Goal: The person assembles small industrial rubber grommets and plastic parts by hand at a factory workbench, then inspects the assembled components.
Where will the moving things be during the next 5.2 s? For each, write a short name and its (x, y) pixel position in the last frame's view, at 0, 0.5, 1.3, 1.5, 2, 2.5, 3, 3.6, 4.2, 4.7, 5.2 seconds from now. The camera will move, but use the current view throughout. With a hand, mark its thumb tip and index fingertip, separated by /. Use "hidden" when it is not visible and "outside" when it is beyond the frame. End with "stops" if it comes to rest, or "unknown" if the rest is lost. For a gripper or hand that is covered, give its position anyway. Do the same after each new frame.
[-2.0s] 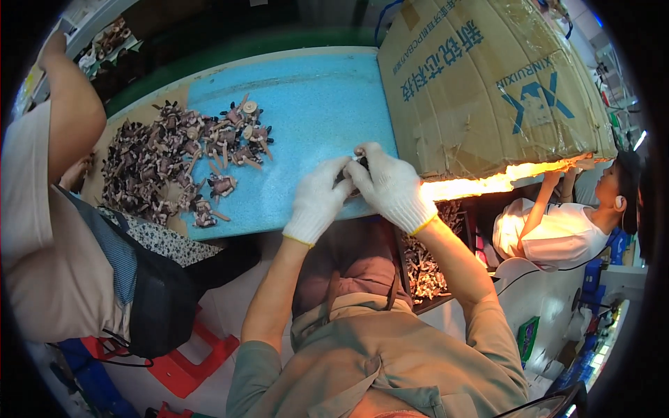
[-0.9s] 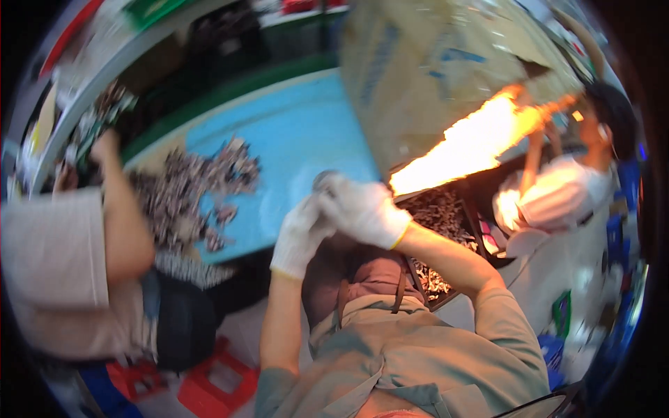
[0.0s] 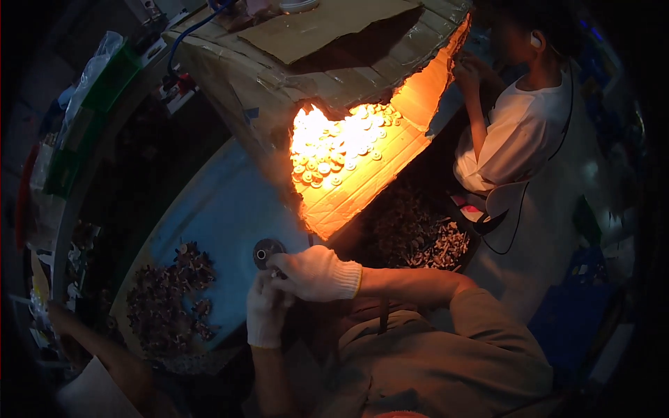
small brown plastic toy figure: (278, 276) (189, 285) hidden hidden hidden hidden hidden hidden hidden hidden hidden
small brown plastic toy figure: hidden hidden hidden hidden hidden hidden (416, 233) (313, 294) (268, 243) (268, 236) (257, 243)
left hand: (273, 277)/(282, 272) (200, 289)/(183, 281) (278, 256)/(266, 241) (278, 259)/(267, 245) (274, 256)/(263, 241) (263, 253)/(249, 244) (262, 265)/(243, 257) (303, 284)/(314, 280) (268, 265)/(271, 260) (278, 252)/(271, 240) (250, 242)/(247, 227)
right hand: (274, 283)/(276, 262) (355, 157)/(358, 146) (354, 247)/(348, 240) (275, 256)/(274, 249) (273, 255)/(271, 247) (421, 232)/(428, 225) (415, 226)/(423, 225) (324, 308)/(295, 279) (265, 259)/(268, 238) (270, 247)/(276, 228) (272, 251)/(275, 235)

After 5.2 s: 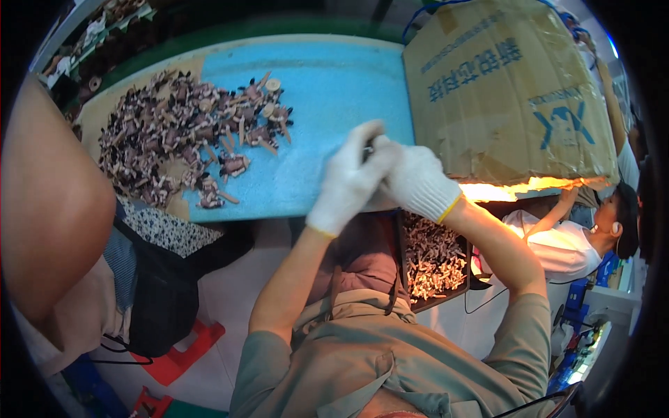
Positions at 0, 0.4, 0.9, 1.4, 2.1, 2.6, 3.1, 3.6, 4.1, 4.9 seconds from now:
small brown plastic toy figure: (369, 149) (384, 134) (268, 133) hidden hidden hidden hidden hidden hidden hidden
small beige round disc: hidden hidden hidden hidden hidden (353, 171) (362, 183) (364, 165) (356, 161) (378, 165)
small beige round disc: hidden hidden hidden hidden hidden (370, 125) (376, 130) (382, 135) stops
left hand: (380, 145)/(373, 127) (348, 140)/(351, 135) (259, 140)/(249, 120) (322, 159)/(316, 149) (398, 203)/(397, 191) (347, 166)/(343, 155) (363, 162)/(361, 163) (363, 147)/(359, 151) (357, 141)/(351, 145) (403, 244)/(399, 226)
right hand: (372, 169)/(385, 157) (368, 162)/(373, 147) (360, 205)/(357, 182) (460, 140)/(460, 139) (414, 207)/(408, 192) (374, 131)/(372, 122) (390, 167)/(395, 148) (437, 270)/(440, 265) (428, 250)/(431, 256) (436, 249)/(440, 252)

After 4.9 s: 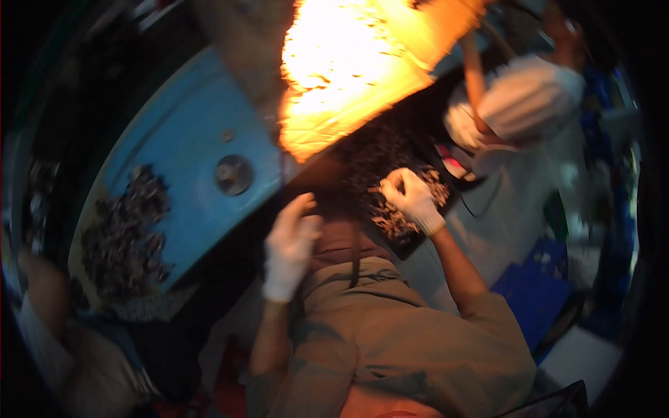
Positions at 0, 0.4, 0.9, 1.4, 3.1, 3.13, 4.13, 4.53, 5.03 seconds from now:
small beige round disc: (227, 135) (227, 135) (227, 135) (227, 135) (227, 135) (227, 135) (227, 135) (227, 135) (219, 147)
small brown plastic toy figure: (391, 188) (300, 218) (263, 192) (268, 154) hidden hidden (168, 199) hidden hidden
left hand: (309, 215)/(306, 196) (285, 206)/(298, 195) (250, 197)/(255, 180) (247, 183)/(224, 169) (223, 140)/(239, 132) (223, 143)/(239, 134) (168, 209)/(161, 200) (215, 142)/(208, 131) (216, 145)/(213, 141)
right hand: (386, 186)/(395, 185) (304, 224)/(296, 208) (245, 157)/(248, 145) (254, 159)/(263, 145) (256, 155)/(262, 149) (257, 156)/(262, 149) (259, 220)/(263, 204) (398, 187)/(409, 180) (392, 203)/(403, 199)

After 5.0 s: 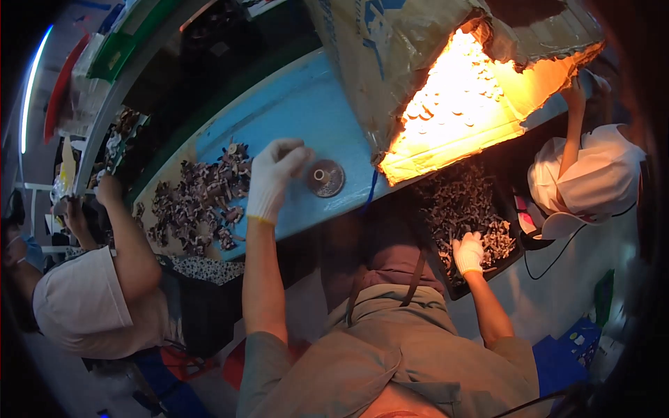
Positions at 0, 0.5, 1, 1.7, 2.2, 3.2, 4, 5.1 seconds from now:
small beige round disc: (307, 155) (319, 170) (317, 175) (317, 175) (317, 175) hidden hidden hidden
small brown plastic toy figure: hidden hidden (420, 231) (351, 242) (329, 159) hidden hidden (305, 196)
left hand: (305, 152)/(301, 147) (313, 164)/(314, 161) (301, 175)/(301, 170) (335, 224)/(352, 222) (330, 177)/(320, 162) (327, 187)/(319, 182) (286, 167)/(302, 159) (307, 200)/(300, 184)
right hand: (455, 240)/(466, 238) (454, 240)/(463, 236) (422, 211)/(417, 194) (356, 244)/(344, 212) (323, 161)/(325, 144) (307, 178)/(312, 166) (317, 189)/(318, 180) (303, 178)/(304, 177)

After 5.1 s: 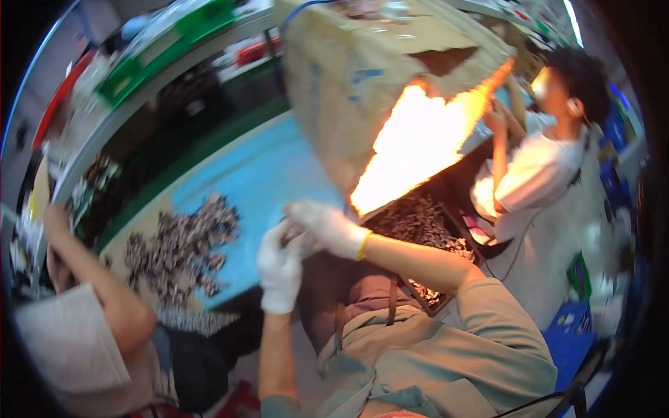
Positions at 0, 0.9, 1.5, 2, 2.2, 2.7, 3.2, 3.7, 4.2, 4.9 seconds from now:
small brown plastic toy figure: hidden hidden hidden hidden hidden hidden hidden (416, 280) (390, 262) (291, 223)
left hand: (296, 234)/(287, 222) (295, 238)/(279, 225) (297, 233)/(286, 222) (291, 234)/(283, 224) (297, 230)/(290, 218) (286, 227)/(279, 216) (283, 228)/(275, 216) (285, 229)/(277, 217) (295, 226)/(285, 214) (275, 229)/(262, 214)
right hand: (293, 215)/(291, 215) (390, 121)/(393, 123) (337, 233)/(331, 227) (306, 230)/(292, 219) (312, 233)/(296, 221) (430, 276)/(437, 263) (433, 264)/(434, 268) (421, 288)/(416, 278) (385, 250)/(379, 249) (294, 220)/(299, 209)

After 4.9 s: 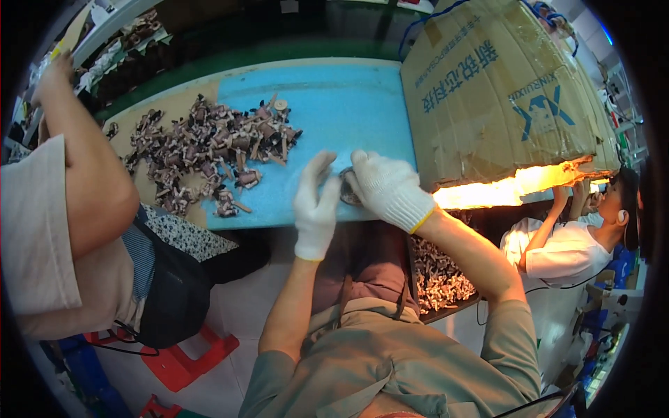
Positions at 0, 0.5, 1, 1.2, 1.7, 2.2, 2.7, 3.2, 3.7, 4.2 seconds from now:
small brown plastic toy figure: (351, 178) (355, 191) (359, 205) (366, 195) hidden hidden hidden hidden hidden hidden
left hand: (337, 177)/(328, 153) (356, 163)/(362, 152) (358, 184)/(372, 189) (363, 200)/(358, 181) (319, 175)/(314, 159) (319, 177)/(319, 168) (338, 187)/(339, 172) (359, 190)/(353, 166) (341, 174)/(331, 158) (336, 186)/(317, 160)
right hand: (357, 176)/(366, 167) (357, 185)/(360, 169) (365, 189)/(365, 174) (365, 180)/(360, 188) (463, 188)/(465, 186) (467, 157)/(472, 150) (359, 177)/(359, 171) (368, 176)/(373, 159) (439, 290)/(444, 288) (443, 276)/(452, 262)

